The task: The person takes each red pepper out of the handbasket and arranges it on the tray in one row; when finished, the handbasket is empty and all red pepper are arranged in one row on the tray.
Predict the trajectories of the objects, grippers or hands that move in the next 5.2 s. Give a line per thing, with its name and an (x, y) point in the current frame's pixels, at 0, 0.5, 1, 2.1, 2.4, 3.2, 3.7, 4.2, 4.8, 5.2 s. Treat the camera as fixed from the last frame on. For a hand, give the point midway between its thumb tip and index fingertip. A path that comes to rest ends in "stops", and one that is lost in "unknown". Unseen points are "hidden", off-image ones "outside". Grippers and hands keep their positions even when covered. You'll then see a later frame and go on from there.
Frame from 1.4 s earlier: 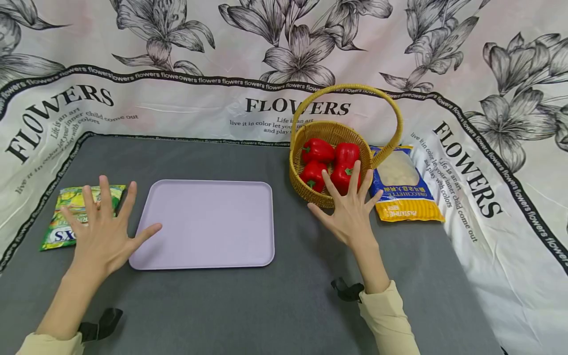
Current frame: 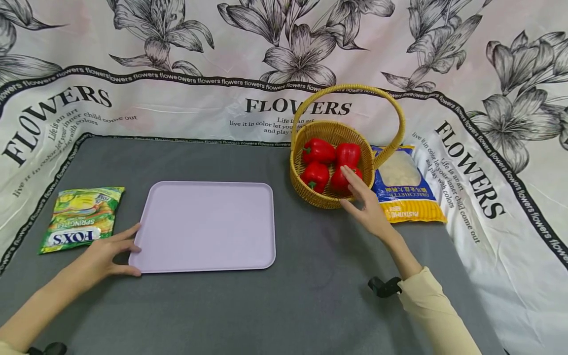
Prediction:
right hand: (345, 185) (362, 173) (366, 175) (361, 172) (356, 172) (348, 178) (347, 176) (344, 172) (350, 167) (354, 165)

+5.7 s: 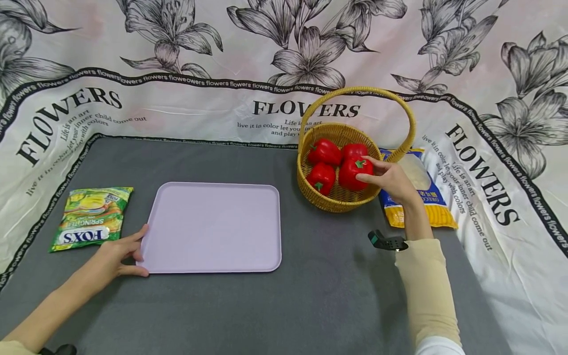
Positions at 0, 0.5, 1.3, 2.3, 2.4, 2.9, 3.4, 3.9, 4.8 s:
red bell pepper: (355, 174) (353, 172) (335, 171) (295, 172) (291, 172) (270, 176) (252, 176) (240, 179) (216, 188)
right hand: (364, 166) (363, 167) (341, 164) (302, 164) (298, 165) (276, 168) (259, 169) (245, 172) (222, 181)

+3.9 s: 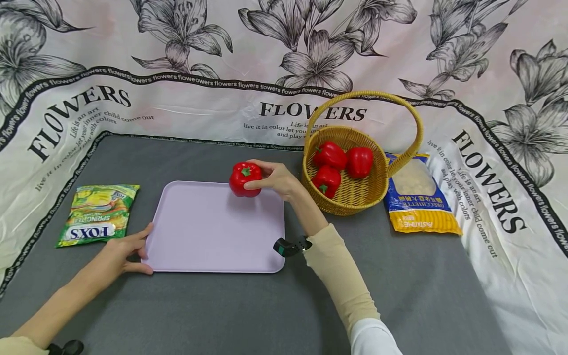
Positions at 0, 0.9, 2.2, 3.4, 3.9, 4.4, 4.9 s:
red bell pepper: (246, 179) (222, 188) (190, 183) (177, 180) (173, 180) (170, 180) (168, 180)
right hand: (251, 173) (228, 181) (194, 178) (185, 176) stops

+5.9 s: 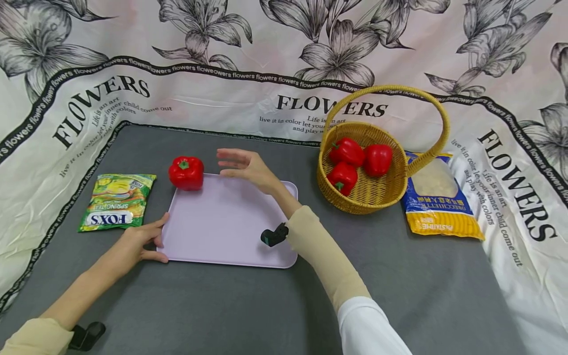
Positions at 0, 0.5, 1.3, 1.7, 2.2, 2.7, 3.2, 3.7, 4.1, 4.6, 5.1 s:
left hand: (173, 254) (171, 256) (172, 257) (173, 257) (175, 253) (177, 240) stops
right hand: (226, 163) (239, 167) (281, 166) (312, 166) (354, 170) (360, 179) (350, 181) (342, 177) (343, 174) (348, 171) (342, 169)

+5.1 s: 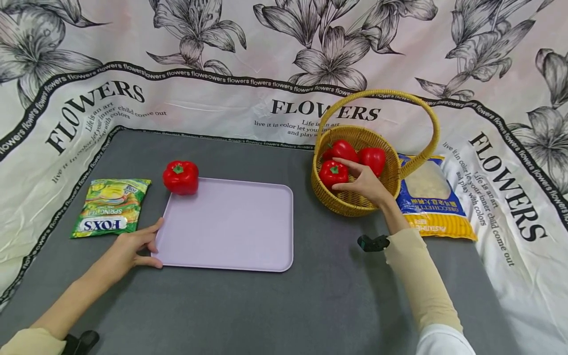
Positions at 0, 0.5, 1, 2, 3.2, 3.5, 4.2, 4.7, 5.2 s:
red bell pepper: (334, 175) (336, 175) (344, 178) (335, 169) (276, 164) (265, 164) (248, 168) (235, 174) (226, 178)
right hand: (337, 172) (341, 171) (348, 172) (339, 161) (281, 158) (271, 159) (252, 163) (240, 169) (231, 172)

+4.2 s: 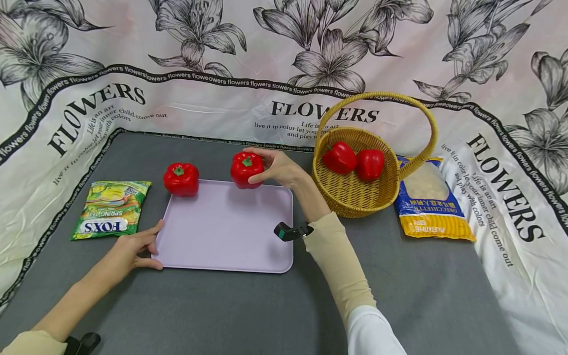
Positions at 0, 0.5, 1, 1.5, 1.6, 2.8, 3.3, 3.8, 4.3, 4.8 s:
red bell pepper: (248, 170) (235, 175) (227, 179) (219, 181) (219, 181) (213, 179) stops
right hand: (252, 165) (240, 171) (231, 174) (224, 174) (224, 174) (222, 175) (221, 174) (219, 175) (218, 177) (227, 172)

